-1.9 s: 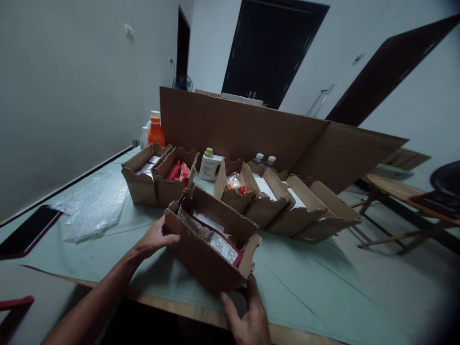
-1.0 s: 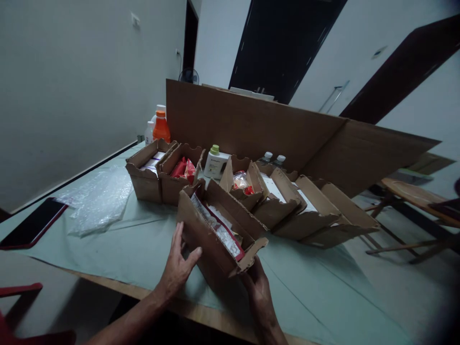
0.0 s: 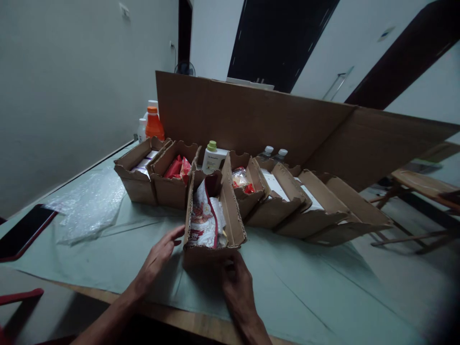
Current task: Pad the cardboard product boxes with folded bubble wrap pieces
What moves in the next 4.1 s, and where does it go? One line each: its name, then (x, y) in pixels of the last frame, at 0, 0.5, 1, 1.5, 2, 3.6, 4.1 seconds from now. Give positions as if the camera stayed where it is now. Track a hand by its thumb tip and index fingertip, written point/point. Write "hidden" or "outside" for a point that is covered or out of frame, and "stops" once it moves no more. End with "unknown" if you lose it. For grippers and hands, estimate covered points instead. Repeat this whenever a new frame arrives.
cardboard box with white and maroon pouches: (211, 218) (205, 198) (205, 182) (209, 178) stops
cardboard box with red snack bags: (175, 174) (175, 174) (175, 174) (175, 174) (175, 174) (215, 259) (243, 228)
left hand: (175, 239)/(185, 225) (187, 227)/(188, 217) (191, 205)/(190, 208) (185, 253)/(191, 248) (180, 244)/(184, 246) (156, 248)/(164, 236) (203, 236)/(203, 220)
right hand: (219, 261)/(221, 248) (224, 247)/(219, 238) (223, 249)/(218, 240) (222, 248)/(216, 242) (192, 208)/(190, 192) (233, 313)/(238, 292) (263, 256)/(267, 245)

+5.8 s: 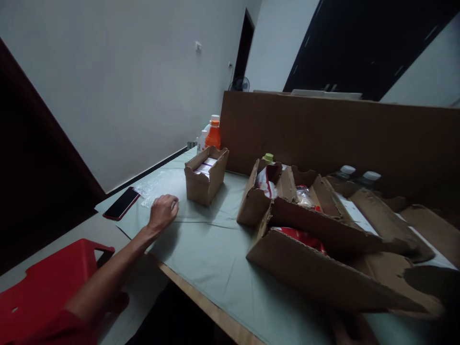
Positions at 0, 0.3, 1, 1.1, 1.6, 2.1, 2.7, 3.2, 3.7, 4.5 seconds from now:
cardboard box with red snack bags: (323, 259) (323, 259) (323, 259) (323, 259) (323, 259) (323, 259) (323, 259) (296, 252) (300, 255) (319, 256)
bubble wrap strip: (170, 190) (172, 198) (169, 199) (168, 199) (166, 200) (183, 221) (272, 320) (267, 323) stops
left hand: (175, 204)/(177, 203) (171, 210)/(174, 209) (159, 210)/(163, 208) (153, 206)/(157, 204) (163, 207)/(161, 197) (156, 207)/(162, 197) (209, 264)/(219, 258) (257, 268)/(257, 239) (262, 264)/(258, 245) (219, 263)/(218, 250)

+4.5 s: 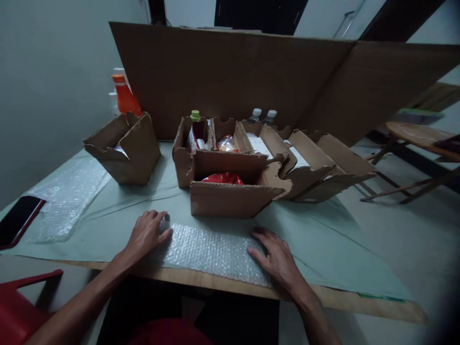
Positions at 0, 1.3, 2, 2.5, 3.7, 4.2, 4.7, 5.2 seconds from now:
bubble wrap strip: (212, 252) (204, 252) (199, 254) (202, 256) (174, 263) (166, 260) (157, 259) (163, 228)
left hand: (166, 227)/(165, 217) (153, 229)/(148, 215) (153, 232)/(150, 223) (153, 232)/(151, 226) (153, 197)/(158, 195) (168, 194)/(172, 194) (120, 269)/(149, 244) (151, 241)/(160, 228)
right hand: (250, 246)/(250, 237) (313, 190)/(312, 188) (335, 180)/(340, 179) (330, 188)/(329, 188) (196, 291)/(195, 260) unknown

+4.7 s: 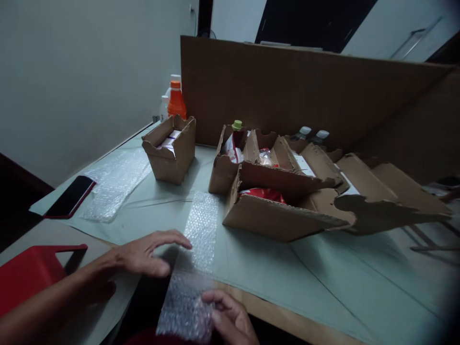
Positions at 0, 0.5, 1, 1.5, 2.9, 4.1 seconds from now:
bubble wrap strip: (193, 266) (199, 235) (200, 231) (202, 233) (202, 236) hidden
left hand: (170, 271)/(190, 249) (185, 245)/(191, 232) (184, 248)/(189, 230) (186, 246)/(192, 234) (184, 235)/(185, 223) (223, 219)/(225, 219)
right hand: (217, 312)/(202, 300) (222, 263)/(225, 246) (208, 270)/(196, 262) (207, 266)/(200, 253) (209, 244)/(205, 234) unknown

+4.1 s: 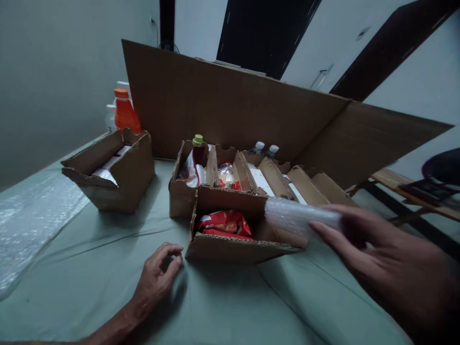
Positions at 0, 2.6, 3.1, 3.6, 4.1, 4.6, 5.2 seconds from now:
cardboard box with red snack bags: (237, 230) (167, 274) (157, 264) (146, 237) (145, 234) (135, 220) (145, 177)
left hand: (179, 255)/(182, 254) (116, 275)/(121, 245) (117, 298)/(94, 267) (107, 250)/(117, 224) (108, 251)/(122, 219) unknown

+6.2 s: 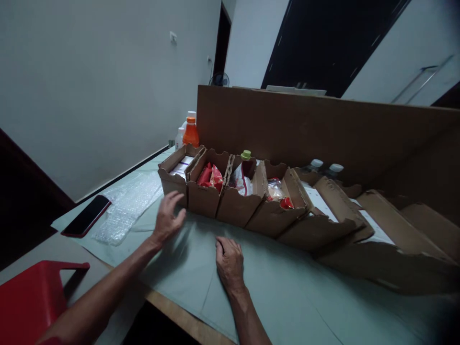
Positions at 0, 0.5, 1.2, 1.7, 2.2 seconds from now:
cardboard box with white and purple packs: (180, 172) (176, 181) (176, 244) (198, 238) (278, 244)
left hand: (184, 209)/(185, 195) (165, 188)/(166, 191) (149, 212)/(145, 195) (157, 229)/(156, 212) (231, 244)/(229, 226)
right hand: (221, 241)/(214, 239) (221, 243)/(214, 239) (223, 268)/(219, 255) (209, 274)/(234, 249) (297, 278)/(300, 270)

